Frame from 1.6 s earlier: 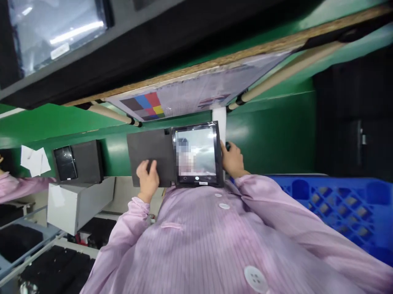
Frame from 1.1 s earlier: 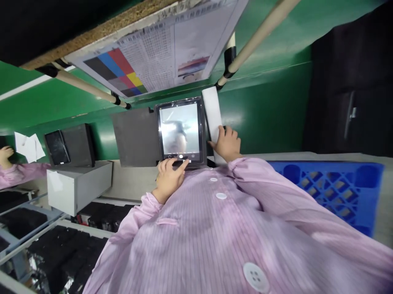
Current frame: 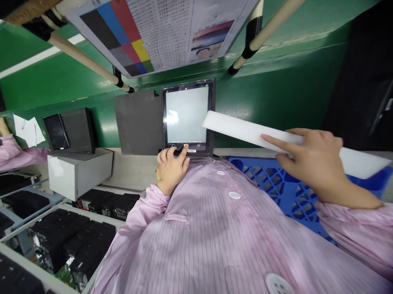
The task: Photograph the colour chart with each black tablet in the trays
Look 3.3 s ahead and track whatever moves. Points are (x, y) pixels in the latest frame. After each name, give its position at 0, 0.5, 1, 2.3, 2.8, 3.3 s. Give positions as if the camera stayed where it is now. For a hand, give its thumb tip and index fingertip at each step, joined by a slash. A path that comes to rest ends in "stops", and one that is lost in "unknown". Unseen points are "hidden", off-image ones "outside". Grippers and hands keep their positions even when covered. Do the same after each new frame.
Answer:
white foam strip: (289, 142) (274, 145) (250, 109) hidden hidden hidden
left hand: (186, 159)/(186, 146) (178, 167)/(180, 155) (170, 174)/(170, 164) (64, 142)/(60, 142) unknown
right hand: (277, 146)/(264, 136) (268, 148)/(259, 140) (229, 125)/(241, 109) unknown

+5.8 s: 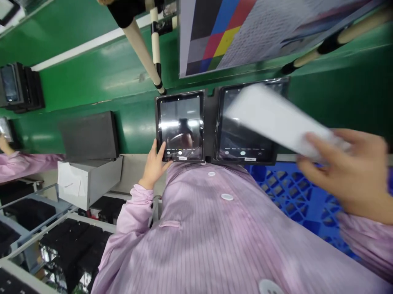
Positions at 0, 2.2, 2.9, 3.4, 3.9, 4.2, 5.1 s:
black tablet: (251, 124) (251, 124) (244, 118) (255, 124) (267, 167) stops
black tablet: (181, 127) (181, 125) (176, 125) (176, 126) (195, 106) (213, 98) (233, 92)
white foam strip: (295, 127) hidden (312, 121) stops
left hand: (172, 161)/(166, 143) (190, 169)/(193, 160) (174, 157)/(155, 135) (155, 135)/(159, 130) (177, 146)/(172, 136) (194, 154)/(173, 130) (205, 155)/(173, 130)

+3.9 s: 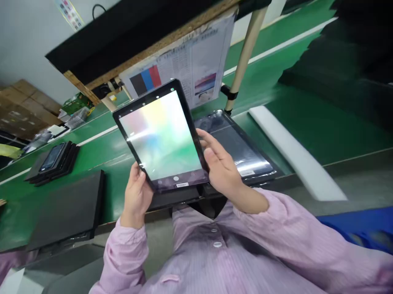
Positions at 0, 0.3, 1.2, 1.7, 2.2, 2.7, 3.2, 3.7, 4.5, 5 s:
black tablet: (236, 149) (236, 149) (236, 149) (236, 149) (236, 149) (230, 148) (239, 121) (193, 128) (193, 134) (211, 151)
black tablet: (161, 139) (173, 131) (185, 125) (169, 154) (164, 165) (148, 175) stops
left hand: (145, 170)/(140, 160) (166, 176)/(140, 155) (180, 179)/(139, 155) (137, 177)/(134, 162) (135, 178)/(133, 166) (203, 175)/(191, 154) (212, 174)/(178, 153) (200, 178)/(151, 162) (174, 184)/(150, 160) (170, 173)/(155, 157)
right hand: (201, 149)/(193, 132) (205, 144)/(194, 139) (205, 145)/(195, 142) (200, 152)/(192, 106) (228, 124)/(224, 95) (240, 125)/(237, 118) (289, 107)/(270, 85) (242, 113)/(209, 117) (240, 114)/(203, 122) (270, 115)/(253, 69)

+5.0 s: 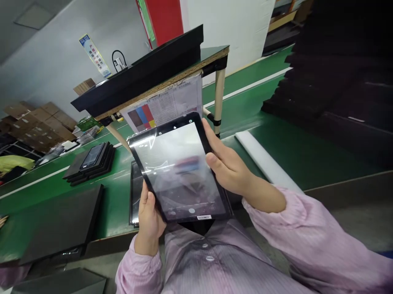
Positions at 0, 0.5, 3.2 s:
black tablet: (177, 171) (205, 169) outside
black tablet: (136, 194) (136, 194) (284, 156)
black foam tray: (232, 200) (232, 200) (355, 178)
left hand: (150, 188)/(143, 173) (181, 192)/(170, 169) (219, 153)/(229, 158)
right hand: (205, 150)/(200, 117) (213, 137)/(211, 129) unknown

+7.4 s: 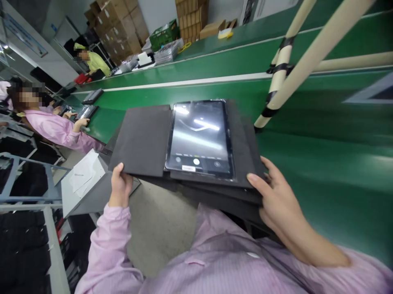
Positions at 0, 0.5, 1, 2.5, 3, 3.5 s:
stack of black foam trays with tablets: (184, 149) (266, 218) (197, 160) (217, 161) (215, 168) (242, 178)
flat black foam board: (109, 151) (109, 151) (109, 151) (133, 135) (118, 115) (172, 148)
left hand: (123, 163)/(123, 158) (171, 226)/(166, 208) (144, 166)/(147, 164) (128, 141)/(126, 142) (119, 160)/(117, 151) (157, 187)/(154, 174)

